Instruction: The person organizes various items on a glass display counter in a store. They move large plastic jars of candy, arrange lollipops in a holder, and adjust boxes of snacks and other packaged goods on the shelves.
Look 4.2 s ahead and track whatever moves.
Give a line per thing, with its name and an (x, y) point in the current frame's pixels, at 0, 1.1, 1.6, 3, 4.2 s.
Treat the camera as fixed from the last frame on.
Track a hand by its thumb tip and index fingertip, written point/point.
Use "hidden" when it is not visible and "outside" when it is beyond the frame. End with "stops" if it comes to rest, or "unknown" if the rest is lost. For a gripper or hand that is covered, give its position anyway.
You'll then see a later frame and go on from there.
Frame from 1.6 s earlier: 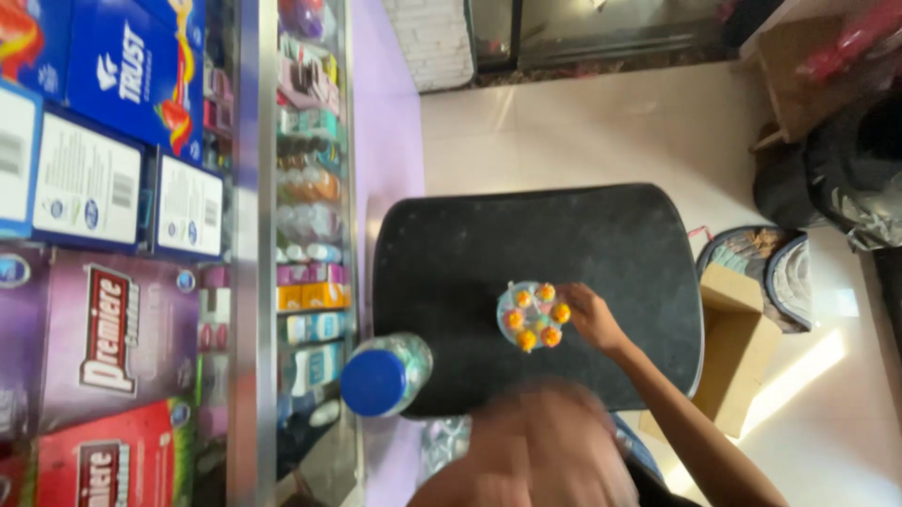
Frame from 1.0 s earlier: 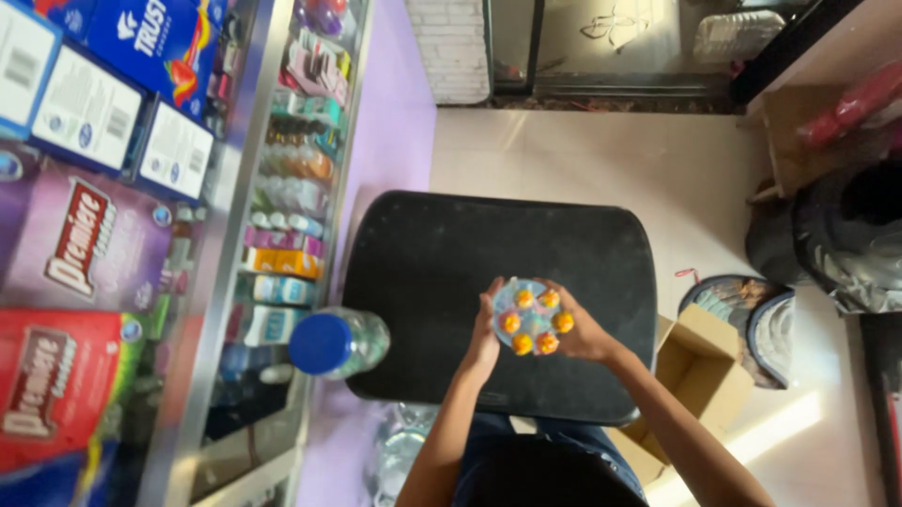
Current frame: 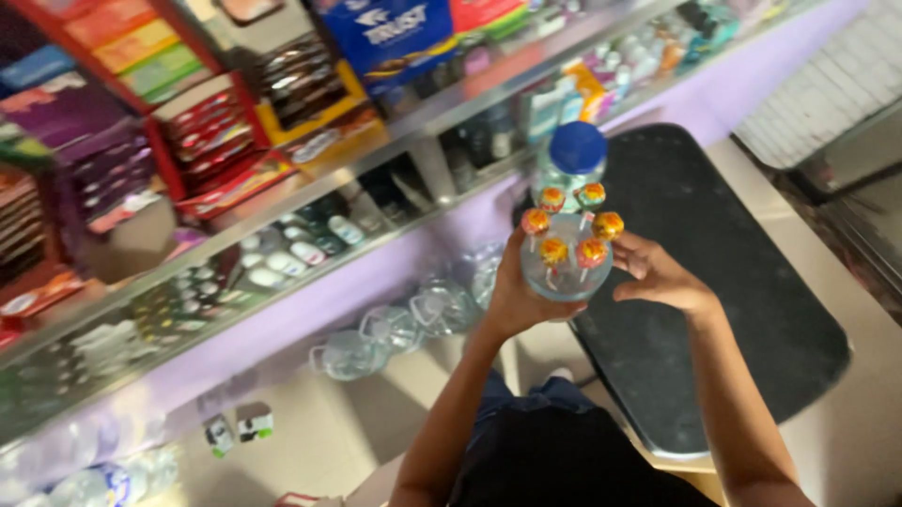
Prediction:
clear jar with lollipops stuck in its pale blue lid: (564, 263) (310, 325) outside outside outside
blue-lidded jar of green and white candies: (571, 166) (421, 224) (25, 458) outside outside
left hand: (581, 304)/(534, 221) (361, 333)/(237, 314) outside outside outside
right hand: (614, 300)/(597, 241) (432, 207)/(423, 140) (70, 423)/outside outside outside

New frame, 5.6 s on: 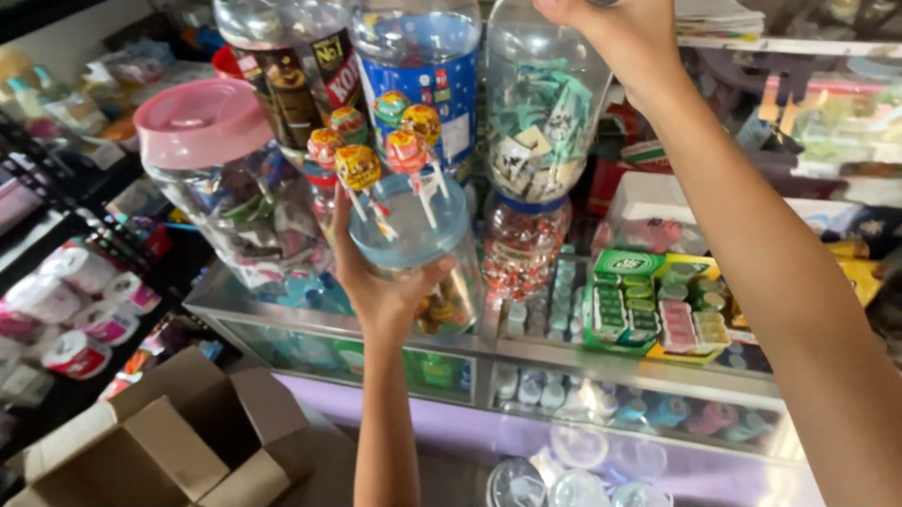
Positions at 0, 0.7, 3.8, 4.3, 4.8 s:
clear jar with lollipops stuck in its pale blue lid: (419, 251) (492, 259) (895, 35) hidden hidden
left hand: (447, 260)/(344, 186) (509, 298)/(449, 176) outside/(853, 12) outside outside
right hand: (555, 12)/outside (740, 12)/outside outside outside outside

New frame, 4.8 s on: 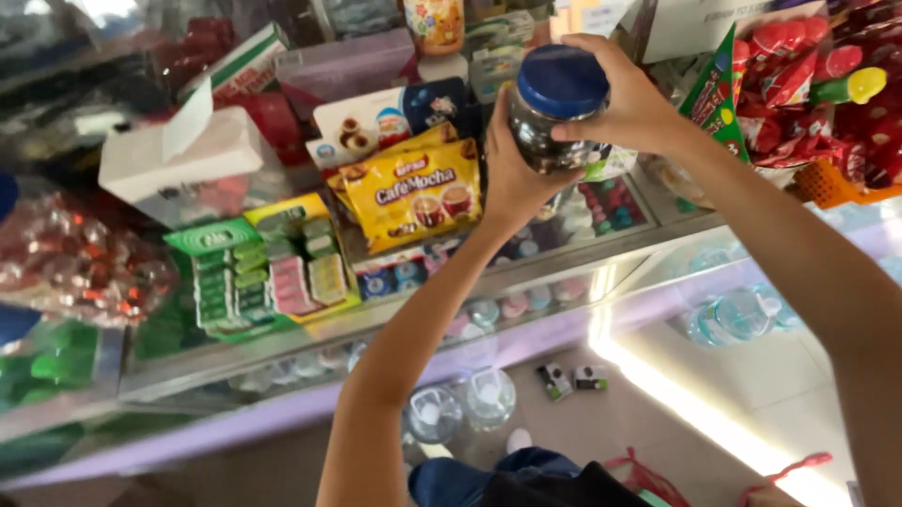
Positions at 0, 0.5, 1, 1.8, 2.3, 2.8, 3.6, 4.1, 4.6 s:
blue-lidded jar of dark and gold candies: (555, 115) (584, 129) (583, 124) (596, 133) (596, 133) (596, 133) (626, 128) (604, 177) (396, 259)
bunch of black and white packets: (615, 158) (615, 158) (631, 138) (638, 127) (618, 123) (635, 124) (730, 89) hidden hidden
left hand: (582, 170)/(500, 86) (597, 190)/(519, 116) (595, 196)/(513, 130) (656, 180)/(625, 133) (626, 162)/(574, 130) (639, 163)/(581, 132) (634, 192)/(559, 167) (585, 258)/(512, 220) (396, 352)/(337, 290)
right hand: (555, 142)/(563, 45) (638, 78)/(639, 37) (621, 127)/(617, 70) (635, 148)/(612, 67) (634, 139)/(596, 65) (658, 139)/(602, 63) (625, 137)/(609, 44) (620, 169)/(587, 87) (393, 252)/(278, 150)

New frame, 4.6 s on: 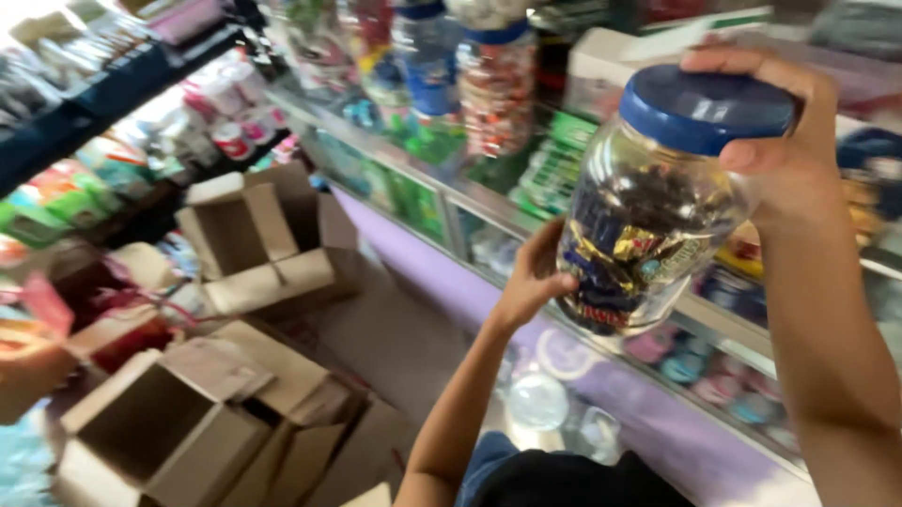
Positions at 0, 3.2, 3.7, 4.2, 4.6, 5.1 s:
blue-lidded jar of dark and gold candies: (662, 204) outside outside outside stops
left hand: (571, 282)/(567, 220) outside outside outside outside (549, 170)/(561, 170)

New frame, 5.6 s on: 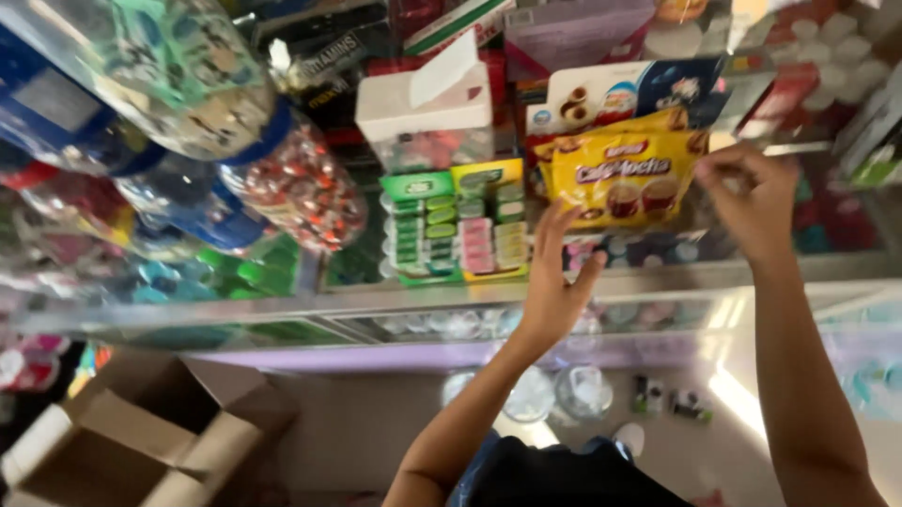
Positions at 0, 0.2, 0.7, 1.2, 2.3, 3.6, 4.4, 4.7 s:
display box with yellow Cafe Mocha packets: (620, 172) (620, 172) (608, 162) (615, 160) (700, 168) (681, 183) stops
left hand: (602, 255)/(577, 208) (615, 228)/(576, 188) (587, 198)/(546, 183) (539, 211)/(517, 203) (639, 218)/(614, 205) outside outside outside
right hand: (705, 166)/(707, 166) (671, 199)/(678, 192) (670, 218)/(668, 201) (697, 211)/(698, 194) (741, 193)/(739, 163) outside outside outside

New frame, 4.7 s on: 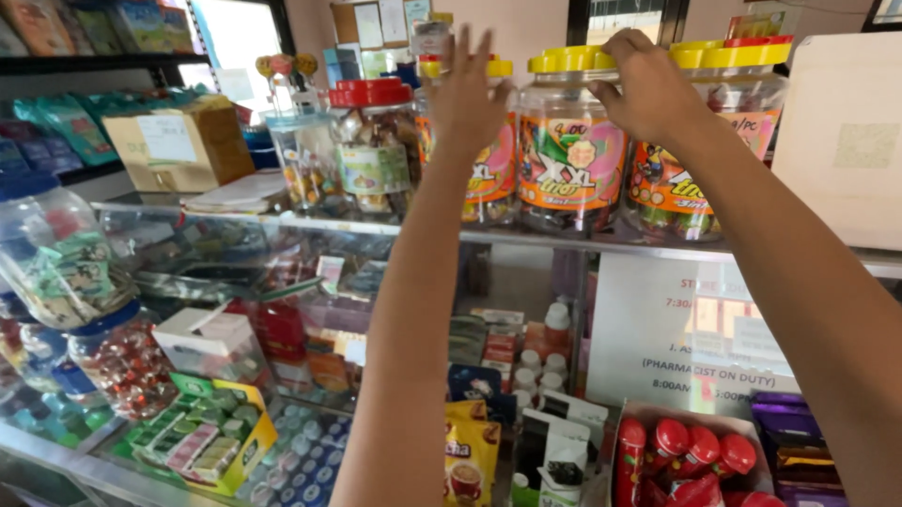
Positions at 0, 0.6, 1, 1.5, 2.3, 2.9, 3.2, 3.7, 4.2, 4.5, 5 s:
yellow-lidded XXL Trio lollipop jar: (571, 144) (583, 164) (583, 164) hidden hidden hidden hidden hidden hidden hidden hidden
white-topped clear candy box: (211, 348) (211, 348) (211, 348) (211, 348) (160, 334) (210, 333) (226, 336) stops
green and yellow Tic Tac display tray: (202, 434) (202, 434) (202, 434) (202, 434) (224, 440) (269, 446) (268, 448) (265, 443) (231, 441) (218, 429) (186, 415)
left hand: (522, 77)/(497, 21) (456, 127)/(445, 94) (237, 249)/(225, 245) (121, 385)/(126, 373) (171, 396)/(194, 384) (220, 400)/(239, 383) (226, 401)/(240, 374) (229, 396)/(246, 369) (192, 375)/(236, 360) (185, 376)/(227, 358) (129, 361)/(142, 351)
right hand: (596, 87)/(608, 51) (554, 105)/(564, 77) (375, 235)/(375, 226) (245, 340)/(254, 305) (178, 348)/(187, 306) (226, 348)/(237, 309) (242, 352)/(253, 312) (246, 471)/(248, 468) (253, 492)/(258, 476) (220, 497)/(247, 454) (257, 492)/(260, 475)

